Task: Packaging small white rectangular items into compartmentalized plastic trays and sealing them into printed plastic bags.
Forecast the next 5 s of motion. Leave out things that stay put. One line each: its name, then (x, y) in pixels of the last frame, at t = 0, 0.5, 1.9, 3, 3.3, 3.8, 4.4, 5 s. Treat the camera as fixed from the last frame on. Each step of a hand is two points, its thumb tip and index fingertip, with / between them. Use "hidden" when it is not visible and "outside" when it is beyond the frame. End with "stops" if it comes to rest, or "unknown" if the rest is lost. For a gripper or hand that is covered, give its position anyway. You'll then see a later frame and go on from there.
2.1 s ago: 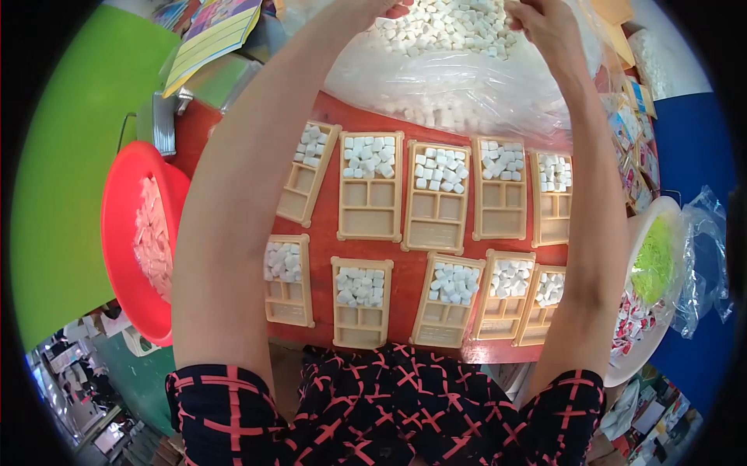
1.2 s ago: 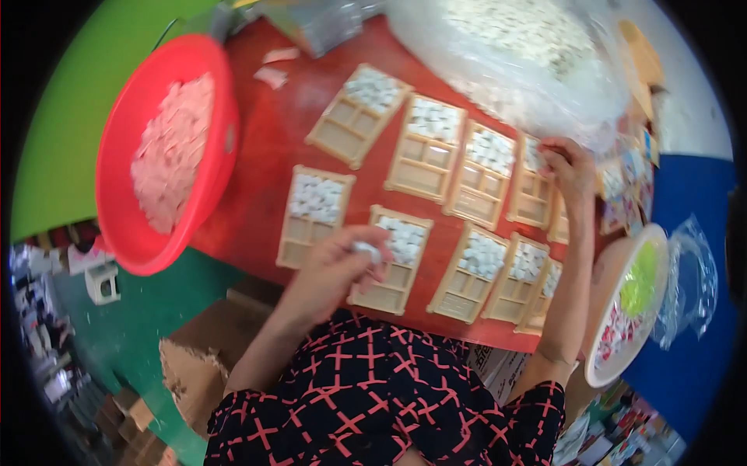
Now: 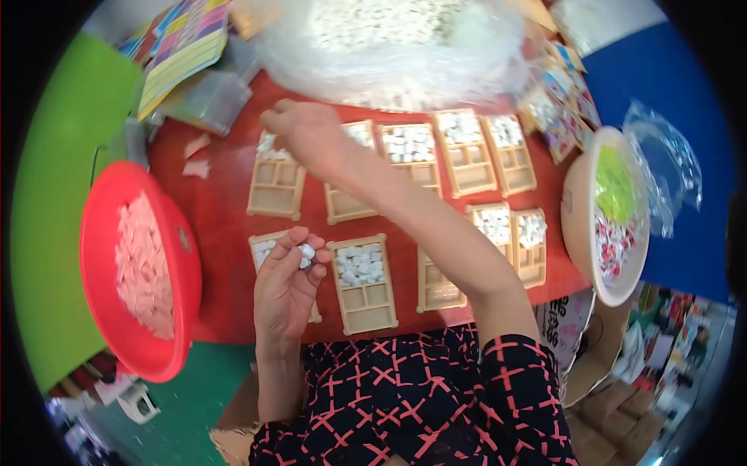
handful of small white pieces: (306, 254) (406, 267) hidden hidden hidden hidden hidden hidden
left hand: (293, 248)/(302, 231) (390, 247)/(416, 243) (307, 267)/(312, 261) (325, 172)/(304, 131) (452, 182)/(460, 142) (465, 187)/(466, 151) (469, 163)/(477, 133) (465, 245)/(477, 208)
right hand: (278, 141)/(275, 128) (417, 279)/(413, 257) (450, 203)/(439, 190) (447, 156)/(436, 140) (527, 168)/(535, 145) (523, 191)/(528, 160) (538, 247)/(547, 224) (535, 240)/(543, 219)

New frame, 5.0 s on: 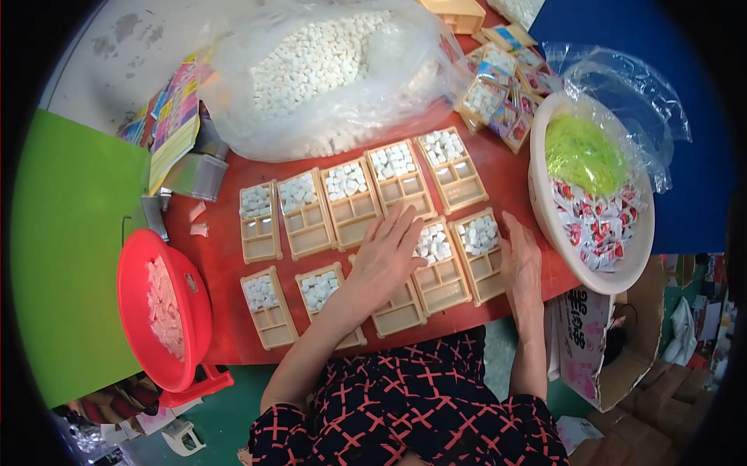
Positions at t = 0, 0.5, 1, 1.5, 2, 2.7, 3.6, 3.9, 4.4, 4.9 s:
clear bag of green picks: (584, 154) (584, 154) (584, 154) (611, 188) (552, 152) (577, 162) (591, 166) (589, 172) stops
bunch of green picks: hidden hidden hidden hidden hidden (602, 115) (597, 115) (592, 116) (447, 213) (395, 268)
left hand: (419, 261)/(420, 223) (301, 120)/(331, 105) (334, 167)/(346, 149) (610, 183)/(612, 178) (563, 136)/(561, 129) (616, 120)/(604, 120) (595, 132)/(592, 126) (598, 136)/(597, 130) (461, 223)/(466, 211) (405, 273)/(406, 264)
right hand: (506, 240)/(507, 216) (306, 169)/(294, 122) (578, 181)/(579, 175) (584, 252)/(585, 244) (563, 166)/(561, 157) (604, 128)/(604, 119) (615, 127)/(608, 115) (627, 149)/(624, 154) (550, 272)/(549, 270) (490, 190)/(487, 182)

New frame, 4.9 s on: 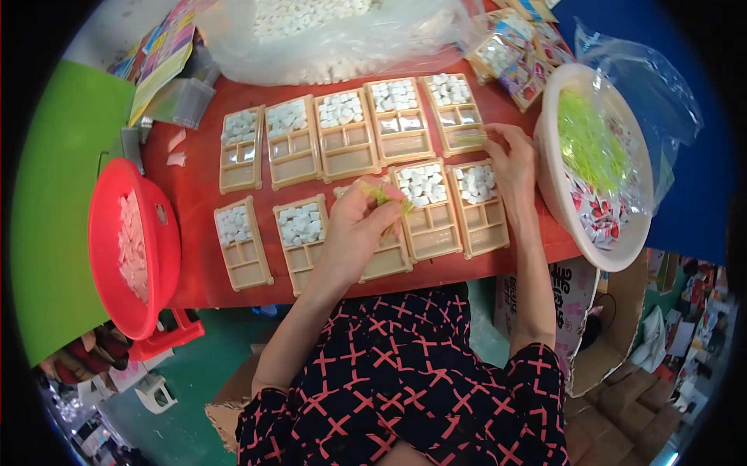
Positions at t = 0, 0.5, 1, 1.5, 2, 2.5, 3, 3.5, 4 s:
bunch of green picks: (386, 198) (357, 179) (377, 192) (327, 207) (340, 214) (327, 222) (265, 209) (242, 209) (218, 219)
left hand: (398, 205)/(399, 195) (370, 183)/(371, 174) (391, 198)/(391, 194) (336, 208)/(336, 204) (347, 214)/(348, 212) (337, 220)/(336, 218) (270, 207)/(269, 203) (241, 205)/(244, 201) (220, 217)/(220, 215)
right hand: (493, 137)/(491, 128) (452, 161)/(450, 158) (377, 173)/(371, 171) (357, 132)/(352, 129) (458, 217)/(442, 211) (435, 215)/(425, 211) (281, 183)/(276, 179) (256, 183)/(254, 183) (249, 156)/(251, 154)

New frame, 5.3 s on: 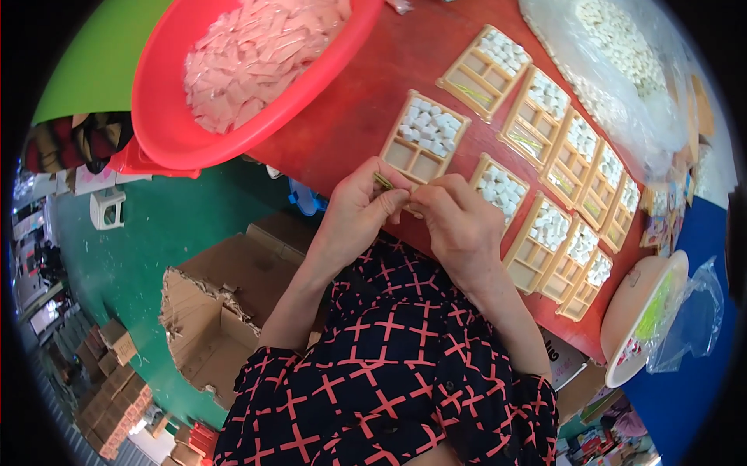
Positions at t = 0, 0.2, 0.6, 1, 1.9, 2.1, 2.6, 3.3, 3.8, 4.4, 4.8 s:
bunch of green picks: (389, 186) (404, 198) (445, 214) (500, 250) (512, 257) (522, 252) (530, 265) (519, 228) (512, 221) (503, 242) (503, 241)
left hand: (404, 189)/(403, 187) (419, 203)/(417, 200) (461, 225)/(460, 209) (499, 265)/(523, 212) (515, 255)/(530, 207) (531, 240)/(534, 213) (535, 257)/(541, 243) (523, 225)/(530, 214) (518, 221)/(526, 214) (507, 248)/(514, 243) (505, 251)/(514, 241)
right hand: (428, 196)/(427, 192) (491, 229)/(491, 227) (495, 251)/(499, 242) (508, 259)/(515, 259) (561, 282)/(561, 285) (533, 281)/(540, 275) (543, 284)/(554, 284) (555, 253)/(558, 241) (561, 301)/(565, 291) (511, 279)/(514, 276) (507, 275)/(513, 276)

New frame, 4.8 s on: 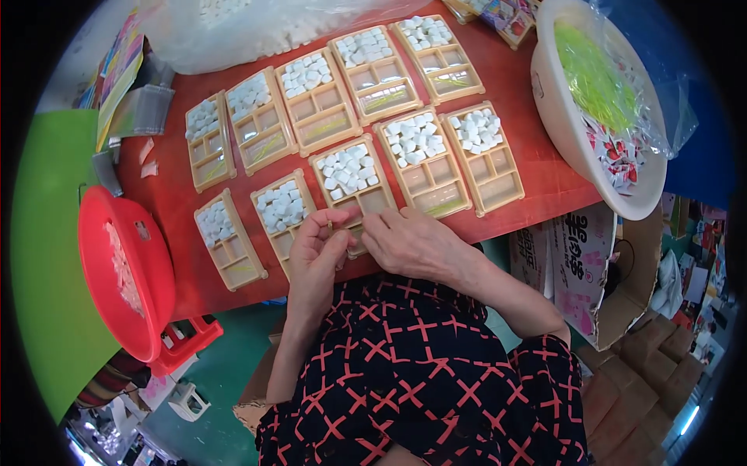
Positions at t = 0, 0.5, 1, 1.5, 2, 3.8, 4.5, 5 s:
left hand: (345, 233)/(347, 216) (341, 230)/(344, 212) (347, 227)/(348, 207) (349, 231)/(350, 210) (383, 203)/(401, 199) (161, 233)/(137, 215) (100, 268)/(101, 263) (95, 264)/(97, 256)
right hand: (380, 243)/(385, 238) (370, 240)/(379, 233) (402, 244)/(395, 233) (400, 230)/(396, 225) (524, 199)/(518, 190) (558, 32)/outside (123, 195)/(122, 188) (122, 151)/(117, 148)

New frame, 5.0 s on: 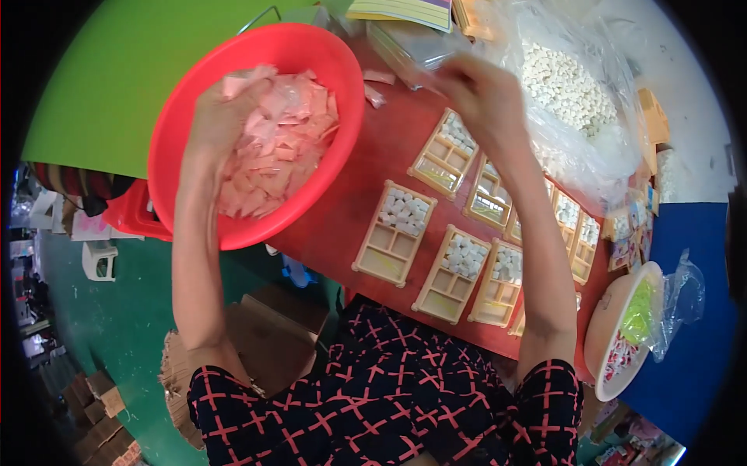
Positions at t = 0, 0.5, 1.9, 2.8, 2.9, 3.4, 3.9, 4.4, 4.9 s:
handful of pink packets: (249, 84) (425, 188) (486, 241) (544, 278) (540, 274) (561, 296) (547, 315) (536, 328) (517, 329)
pink packet: hidden hidden hidden (549, 275) (571, 278) (584, 273) stops
pink packet: hidden hidden hidden hidden hidden hidden (550, 317) (551, 348) (535, 342)
left hand: (263, 84)/(269, 80) (427, 171)/(429, 167) (497, 227)/(498, 223) (555, 263)/(559, 259) (551, 260)/(555, 256) (569, 285)/(574, 281) (550, 316)/(554, 312) (546, 337)/(544, 336) (528, 333)/(527, 333)
right hand: (443, 81)/(441, 71) (465, 187)/(457, 175) (543, 241)/(544, 236) (551, 280)/(552, 272) (573, 286)/(575, 281) (561, 302)/(563, 300) (559, 348)/(559, 347) (564, 347)/(564, 351) (545, 354)/(551, 346)

